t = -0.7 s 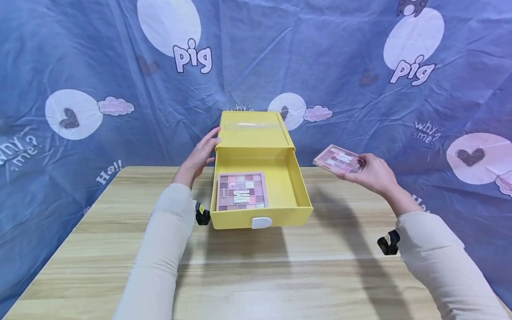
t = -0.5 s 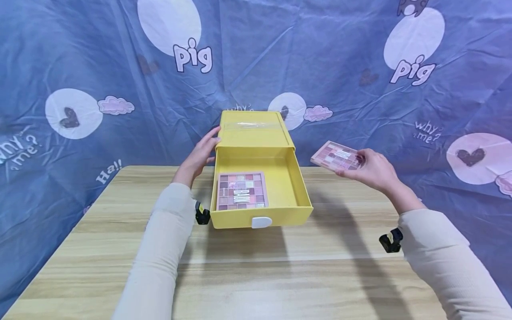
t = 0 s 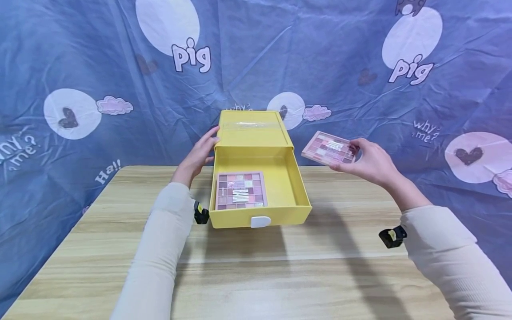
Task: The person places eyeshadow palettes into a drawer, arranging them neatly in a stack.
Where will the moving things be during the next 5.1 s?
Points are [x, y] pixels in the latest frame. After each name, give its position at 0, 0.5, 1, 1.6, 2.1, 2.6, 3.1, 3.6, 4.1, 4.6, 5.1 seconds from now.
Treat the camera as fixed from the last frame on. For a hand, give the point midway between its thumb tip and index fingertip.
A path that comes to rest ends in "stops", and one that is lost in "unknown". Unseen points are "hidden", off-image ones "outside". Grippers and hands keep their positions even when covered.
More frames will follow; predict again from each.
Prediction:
pink eyeshadow palette: [330, 150] [310, 148] [280, 155] [255, 178] [246, 186] [241, 190] stops
right hand: [349, 155] [328, 154] [296, 160] [271, 178] [261, 187] [257, 190] [255, 190] [257, 174] [243, 219] [234, 263] [246, 251]

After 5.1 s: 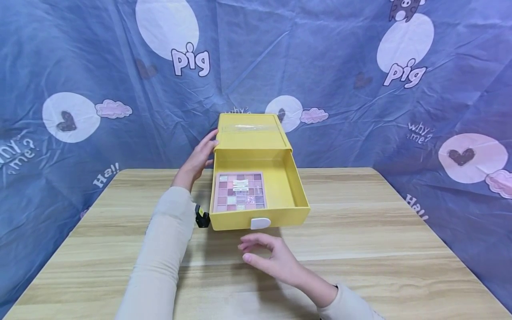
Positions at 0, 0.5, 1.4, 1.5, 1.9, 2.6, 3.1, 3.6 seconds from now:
yellow drawer with white handle: [258, 194] [258, 193] [257, 182] [256, 180] [256, 173] [254, 165] [254, 160] [253, 160]
right hand: [247, 252] [253, 237] [255, 214] [255, 209] [254, 194] [252, 178] [249, 169] [250, 169]

